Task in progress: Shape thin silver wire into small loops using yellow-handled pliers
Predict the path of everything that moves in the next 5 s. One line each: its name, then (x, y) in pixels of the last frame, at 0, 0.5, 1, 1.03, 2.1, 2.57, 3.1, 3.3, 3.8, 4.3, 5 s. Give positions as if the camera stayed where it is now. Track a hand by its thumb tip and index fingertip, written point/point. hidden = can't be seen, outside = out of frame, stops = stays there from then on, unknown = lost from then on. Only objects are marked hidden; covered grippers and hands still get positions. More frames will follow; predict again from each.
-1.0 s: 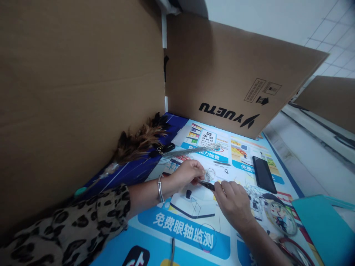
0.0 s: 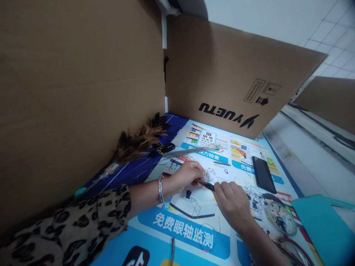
yellow-handled pliers: (213, 188) (213, 189) (213, 189) (213, 189) (214, 188) (214, 188) (214, 189) (214, 189) (213, 191) (214, 192) (218, 183)
thin silver wire piece: (199, 180) (199, 179) (201, 177) (200, 177) (201, 177) (202, 177) (203, 177) (204, 178) (203, 179) (203, 180) (199, 169)
left hand: (206, 174)/(204, 174) (206, 172)/(204, 173) (208, 171)/(206, 172) (208, 170)/(206, 172) (207, 169)/(205, 171) (208, 170)/(206, 172) (208, 172)/(207, 174) (208, 173)/(208, 176) (207, 174)/(208, 177) (207, 175)/(208, 179) (199, 169)/(201, 172)
right hand: (218, 191)/(215, 185) (217, 191)/(215, 187) (213, 191)/(216, 190) (213, 191)/(216, 190) (213, 192)/(215, 187) (215, 192)/(216, 187) (214, 191)/(215, 191) (213, 192)/(214, 191) (211, 193)/(210, 193) (210, 193)/(212, 197) (216, 185)/(216, 183)

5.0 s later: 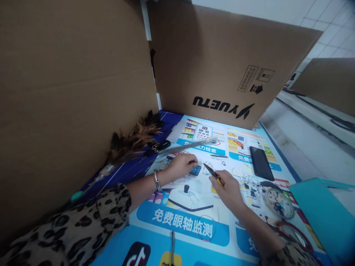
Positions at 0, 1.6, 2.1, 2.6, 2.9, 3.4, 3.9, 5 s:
thin silver wire piece: hidden (201, 191) (205, 179) (207, 179) (206, 176) (198, 167) (200, 170) (200, 172)
left hand: (196, 164)/(198, 166) (201, 191)/(202, 192) (203, 178)/(206, 181) (208, 175)/(207, 176) (207, 173)/(207, 177) (198, 158)/(197, 165) (200, 161)/(199, 167) (201, 165)/(198, 170)
right hand: (214, 177)/(213, 176) (218, 173)/(217, 173) (211, 181)/(211, 179) (210, 182)/(210, 184) (209, 182)/(211, 187) (216, 179)/(217, 175) stops

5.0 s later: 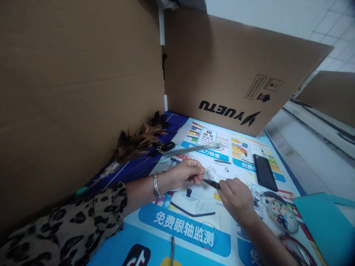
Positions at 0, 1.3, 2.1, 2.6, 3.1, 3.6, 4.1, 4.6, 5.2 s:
left hand: (206, 170)/(202, 175) (204, 180)/(203, 183) (206, 171)/(201, 176) (207, 173)/(201, 178) (207, 173)/(202, 178) stops
right hand: (220, 189)/(219, 183) (214, 195)/(215, 194) (217, 190)/(216, 184) (217, 191)/(216, 185) (217, 191)/(215, 185) (217, 191)/(215, 186) (216, 191)/(216, 186) (217, 191)/(216, 186) (213, 193)/(213, 189)

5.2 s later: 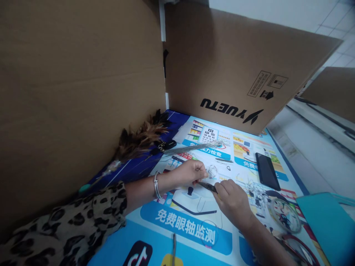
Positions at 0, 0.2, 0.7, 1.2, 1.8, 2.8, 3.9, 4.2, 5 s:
yellow-handled pliers: (214, 189) (213, 189) (215, 191) (215, 188) (221, 179) (220, 179) stops
thin silver wire piece: (200, 180) (201, 180) (203, 181) (203, 177) (201, 167) (198, 170) hidden hidden hidden
left hand: (209, 174)/(204, 177) (208, 175)/(204, 178) (208, 176)/(207, 181) (207, 173)/(206, 177) (201, 166)/(198, 171) (199, 170)/(196, 174) (204, 199)/(205, 199) (204, 211)/(203, 208) (203, 202)/(210, 201)
right hand: (215, 191)/(215, 188) (213, 192)/(214, 191) (211, 194)/(210, 191) (212, 191)/(212, 190) (219, 182)/(217, 182) (217, 183)/(217, 183) stops

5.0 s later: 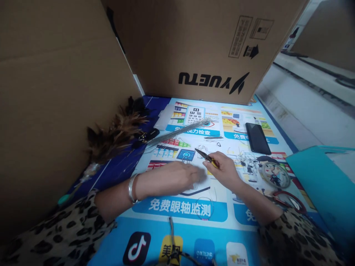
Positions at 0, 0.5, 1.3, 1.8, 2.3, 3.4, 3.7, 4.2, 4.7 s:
thin silver wire piece: hidden (198, 185) (198, 174) (200, 168) (201, 166) (194, 151) (193, 149) (191, 154) (194, 155)
left hand: (194, 182)/(202, 180) (198, 186)/(200, 187) (198, 179)/(196, 182) (202, 164)/(197, 165) (202, 168)/(199, 169) (193, 149)/(191, 152) (191, 147)/(191, 151) (193, 153)/(191, 156) (193, 158)/(191, 159)
right hand: (206, 163)/(207, 160) (206, 163)/(206, 160) (208, 161)/(208, 160) (206, 166)/(204, 167) (204, 168)/(206, 170) (212, 161)/(212, 157) (214, 159)/(214, 155) (212, 160)/(214, 155) (211, 162)/(213, 156)

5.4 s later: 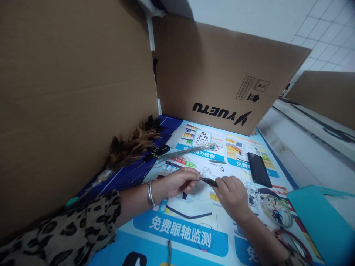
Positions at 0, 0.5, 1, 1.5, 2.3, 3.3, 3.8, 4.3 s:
left hand: (201, 178)/(197, 180) (198, 173)/(195, 177) (197, 172)/(193, 177) (198, 173)/(195, 176) (198, 171)/(197, 177) stops
right hand: (214, 187)/(216, 181) (213, 189)/(215, 182) (213, 188)/(215, 181) (213, 188)/(215, 181) (216, 186)/(215, 181) (216, 187)/(215, 182) (214, 188)/(214, 183) (210, 190)/(212, 189)

